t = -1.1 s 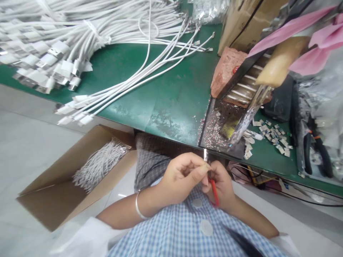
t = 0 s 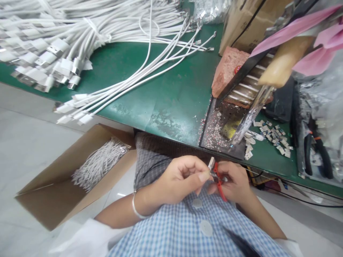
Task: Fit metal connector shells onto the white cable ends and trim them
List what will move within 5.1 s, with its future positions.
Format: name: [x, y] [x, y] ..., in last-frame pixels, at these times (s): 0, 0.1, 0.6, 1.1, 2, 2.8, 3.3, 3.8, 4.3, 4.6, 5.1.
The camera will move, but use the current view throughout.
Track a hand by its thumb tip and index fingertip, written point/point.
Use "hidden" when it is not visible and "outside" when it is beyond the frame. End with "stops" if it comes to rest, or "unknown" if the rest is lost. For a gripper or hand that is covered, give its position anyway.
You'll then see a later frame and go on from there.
red-handled scissors: [218, 181] [218, 181] [217, 183] [214, 188] [217, 181] [221, 195] [216, 188] [214, 180] [214, 186] [213, 185] [215, 187]
short white cable with metal connector: [209, 172] [210, 172] [209, 172] [208, 166] [208, 165] [211, 174] [208, 169] [197, 178] [199, 167] [202, 170] [203, 178]
left hand: [211, 177]/[207, 183] [212, 177]/[207, 184] [211, 176]/[205, 183] [208, 173]/[208, 175] [212, 170]/[206, 177] [212, 179]/[204, 181] [209, 177]/[211, 182] [201, 182]/[204, 187] [199, 175]/[201, 178] [203, 179]/[203, 182] [202, 181]/[210, 179]
right hand: [205, 180]/[218, 179] [208, 178]/[217, 178] [203, 177]/[217, 181] [199, 188]/[208, 182] [203, 182]/[217, 178] [212, 201]/[217, 196] [203, 195]/[211, 183] [217, 179]/[200, 180] [204, 196]/[212, 182] [202, 196]/[213, 182] [199, 193]/[215, 184]

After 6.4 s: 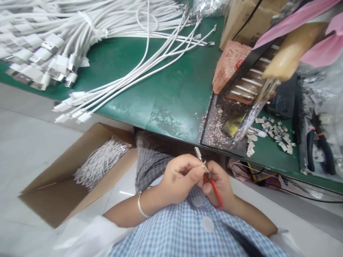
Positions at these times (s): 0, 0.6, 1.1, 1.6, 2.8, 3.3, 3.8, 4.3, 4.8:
red-handled scissors: [211, 184] [210, 184] [214, 187] [217, 188] [217, 183] [217, 186] [218, 187] [218, 192] [211, 189]
short white cable with metal connector: [203, 163] [193, 165] [198, 179] [205, 182] [207, 185] [203, 179] [208, 182] [206, 176] [201, 169]
left hand: [204, 169]/[203, 175] [196, 173]/[199, 179] [203, 177]/[204, 180] [201, 177]/[207, 173] [207, 184]/[212, 187] [204, 179]/[208, 183] [209, 184]/[211, 189] [206, 181]/[206, 186] [200, 172]/[201, 178]
right hand: [205, 193]/[205, 182] [209, 192]/[207, 184] [200, 189]/[214, 183] [204, 183]/[217, 184] [212, 186]/[207, 180] [206, 198]/[215, 182] [203, 185]/[216, 184] [214, 204]/[210, 189] [208, 188]/[202, 190]

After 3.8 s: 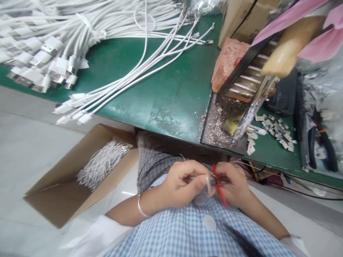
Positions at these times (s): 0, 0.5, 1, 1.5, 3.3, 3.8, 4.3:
red-handled scissors: [218, 185] [218, 190] [211, 188] [205, 183] outside stops
short white cable with metal connector: [208, 180] [206, 174] [201, 168] [187, 165] [209, 173] [209, 174] [208, 176]
left hand: [209, 182]/[211, 187] [206, 179]/[206, 185] [201, 171]/[201, 177] [189, 168]/[191, 173] [215, 176]/[212, 179] stops
right hand: [204, 184]/[217, 182] [215, 202]/[211, 187] [208, 187]/[203, 189] [198, 181]/[197, 182] [252, 175]/[248, 173] [223, 174]/[223, 181] [236, 171]/[233, 169]

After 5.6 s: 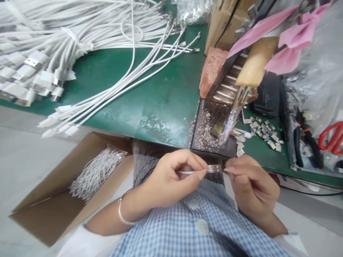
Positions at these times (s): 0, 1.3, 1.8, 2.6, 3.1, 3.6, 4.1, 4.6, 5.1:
short white cable with metal connector: [198, 171] [202, 154] [202, 154] [201, 155] [202, 157] stops
thin solder wire: [225, 173] [223, 158] [223, 157] [220, 159] [221, 157] [221, 156] [218, 159] [220, 157] [220, 156]
left hand: [205, 175]/[201, 179] [213, 156]/[208, 160] [213, 155]/[207, 160] [210, 158]/[206, 161] [213, 157]/[208, 162] [213, 159]/[209, 163] [210, 160]/[207, 164] [212, 160]/[210, 165] [215, 160]/[210, 165]
right hand: [235, 177]/[226, 172] [227, 163]/[230, 167] [227, 163]/[229, 166] [225, 164]/[227, 166] [223, 162]/[226, 164] [224, 161]/[227, 165] [222, 164]/[223, 168] [222, 163]/[225, 165] [222, 161]/[225, 163]

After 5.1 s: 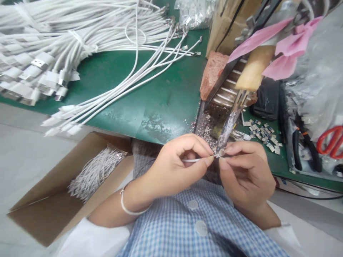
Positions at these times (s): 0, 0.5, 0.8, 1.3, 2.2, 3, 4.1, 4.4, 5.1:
short white cable with metal connector: [202, 159] [201, 159] [201, 160] [200, 163] [202, 160] [202, 160] [211, 168] stops
left hand: [215, 162]/[210, 166] [215, 160]/[209, 165] [213, 161]/[208, 167] [211, 163]/[207, 170] [210, 161]/[209, 165] [210, 162]/[210, 166] [204, 169]/[209, 175] [202, 170]/[207, 174] [198, 171]/[209, 173]
right hand: [222, 163]/[224, 165] [221, 161]/[222, 163] [220, 163]/[221, 166] [220, 167]/[223, 170] [220, 160]/[223, 164] [221, 161]/[224, 166] [225, 177]/[229, 185] unknown

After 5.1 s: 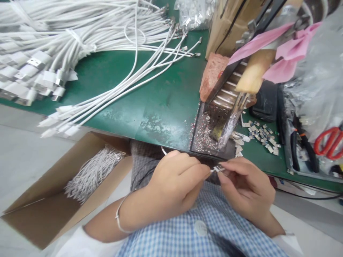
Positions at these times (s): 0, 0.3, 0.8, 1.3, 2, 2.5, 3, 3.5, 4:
short white cable with metal connector: [212, 170] [214, 172] [213, 171] [213, 172] [211, 155] [212, 155] [211, 159] [211, 167] [211, 158]
thin solder wire: hidden hidden hidden hidden [220, 158] [220, 168] [220, 179] [222, 186] [222, 184]
left hand: [198, 173]/[209, 175] [199, 174]/[210, 176] [198, 175]/[209, 175] [195, 174]/[209, 175] [204, 157]/[206, 159] [204, 157]/[206, 159] [205, 162]/[207, 163] [204, 170]/[207, 169] [203, 161]/[207, 162]
right hand: [220, 175]/[220, 166] [217, 176]/[221, 168] [221, 175]/[220, 170] [215, 181]/[222, 169] [223, 163]/[223, 164] [222, 161]/[221, 162] [220, 165]/[220, 165] [224, 174]/[224, 175] [224, 172]/[225, 174]

